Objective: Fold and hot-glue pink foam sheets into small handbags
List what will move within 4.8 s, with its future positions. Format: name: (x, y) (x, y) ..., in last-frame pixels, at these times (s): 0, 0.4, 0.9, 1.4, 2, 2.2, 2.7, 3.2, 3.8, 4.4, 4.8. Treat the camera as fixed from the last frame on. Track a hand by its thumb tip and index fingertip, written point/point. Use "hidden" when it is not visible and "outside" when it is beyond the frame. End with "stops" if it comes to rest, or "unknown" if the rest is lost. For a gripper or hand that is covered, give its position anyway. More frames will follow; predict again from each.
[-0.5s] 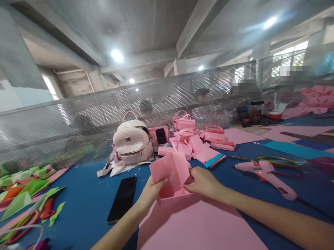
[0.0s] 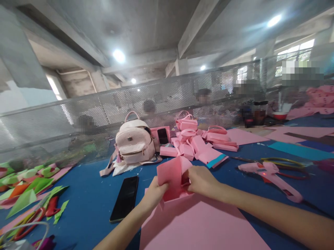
partly folded pink foam handbag: (174, 181) (172, 183) (167, 183) (168, 183) (175, 179) (172, 179) (171, 182) (164, 181) (167, 178) (170, 178) (175, 181)
left hand: (172, 185)/(172, 182) (178, 186)/(175, 183) (171, 176)/(166, 171) (169, 182)/(166, 172) (177, 192)/(176, 180) (176, 197)/(174, 199) (167, 200)/(161, 200) unknown
right hand: (190, 187)/(184, 186) (185, 185)/(184, 185) (179, 185)/(177, 173) (179, 182)/(185, 181) unknown

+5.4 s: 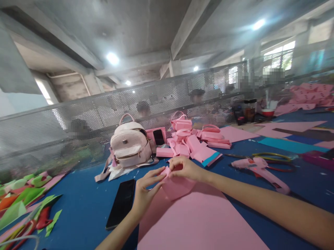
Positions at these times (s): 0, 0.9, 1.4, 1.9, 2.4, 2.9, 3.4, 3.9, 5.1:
partly folded pink foam handbag: (175, 184) (167, 177) (166, 192) (163, 181) (163, 187) (160, 181) (158, 179) (158, 179) (156, 177)
left hand: (164, 182)/(167, 175) (166, 186)/(163, 166) (170, 187)/(165, 191) (170, 181)/(167, 193) (170, 196)/(168, 202) (164, 189)/(160, 193) unknown
right hand: (167, 177)/(171, 175) (169, 173)/(169, 172) (169, 177)/(169, 178) (167, 177)/(170, 175) (171, 187)/(168, 186) (170, 188)/(168, 183) (167, 190)/(168, 182) (167, 189)/(169, 185) (169, 179)/(171, 180)

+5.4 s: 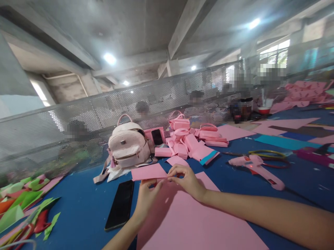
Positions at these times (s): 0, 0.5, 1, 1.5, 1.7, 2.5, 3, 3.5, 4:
partly folded pink foam handbag: (153, 178) (157, 177) (159, 176) (161, 180) (161, 179) (161, 183) (162, 180) (160, 182) (158, 181)
left hand: (163, 179)/(166, 183) (158, 176)/(156, 176) (161, 177)/(165, 176) (158, 176)/(162, 176) (159, 177)/(162, 177) (163, 185)/(166, 188) (166, 190)/(168, 190) (159, 190)/(158, 194) (160, 192)/(160, 192)
right hand: (166, 177)/(169, 180) (168, 175)/(172, 179) (166, 178)/(170, 181) (168, 175)/(168, 177) (167, 177)/(169, 178) (167, 189)/(169, 189) (167, 191)/(170, 191) stops

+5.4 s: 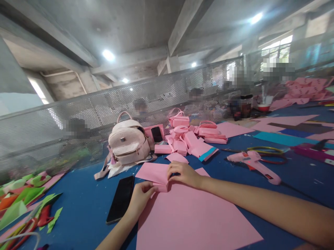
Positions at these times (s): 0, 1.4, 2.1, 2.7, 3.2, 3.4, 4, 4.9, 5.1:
partly folded pink foam handbag: (157, 177) (155, 176) (154, 178) (157, 186) (157, 187) (157, 186) (156, 185) (156, 183) (155, 181)
right hand: (166, 181)/(168, 182) (163, 189)/(165, 184) (162, 185)/(163, 178) (164, 203)/(155, 174) (166, 198)/(156, 175) (168, 186)/(159, 173) (163, 190)/(164, 191) (162, 194)/(164, 192) (162, 200)/(162, 195)

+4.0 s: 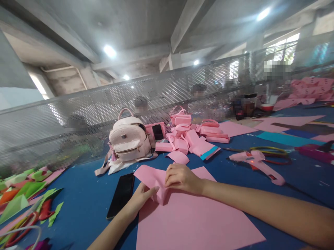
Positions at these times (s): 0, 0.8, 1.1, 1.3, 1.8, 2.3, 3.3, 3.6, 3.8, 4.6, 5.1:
partly folded pink foam handbag: (157, 183) (157, 181) (156, 179) (156, 179) (156, 179) (157, 181) (158, 181) (158, 181) (158, 181) (155, 179) (152, 177)
left hand: (159, 185)/(158, 186) (160, 185)/(156, 197) stops
right hand: (165, 188)/(165, 189) (164, 192)/(165, 190) (163, 198)/(164, 193) (162, 198)/(164, 193) (161, 199)/(163, 193) (166, 186)/(166, 185) (170, 175)/(170, 176) (170, 173)/(171, 174) (171, 172)/(171, 174) (168, 175)/(168, 174) (163, 184)/(163, 181)

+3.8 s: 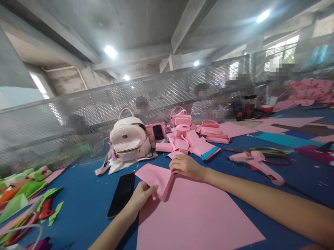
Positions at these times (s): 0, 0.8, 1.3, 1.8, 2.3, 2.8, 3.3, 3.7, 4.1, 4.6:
partly folded pink foam handbag: (159, 181) (156, 178) (153, 176) (152, 175) (151, 173) (150, 174) (149, 173) (148, 174) (152, 176) (151, 178)
left hand: (161, 184)/(158, 193) (159, 179)/(155, 190) (162, 182)/(162, 185) (160, 183)/(160, 184) (156, 182)/(154, 178) (156, 183)/(150, 165) (155, 180)/(154, 181) (155, 180)/(154, 182) (161, 186)/(160, 178) (154, 180)/(153, 171)
right hand: (171, 171)/(172, 173) (169, 175)/(169, 174) (164, 183)/(164, 180) (164, 182)/(161, 179) (162, 184)/(159, 181) (163, 182)/(159, 180) (164, 180)/(163, 179) (164, 177)/(165, 177) (161, 189)/(155, 176) (162, 188)/(155, 179)

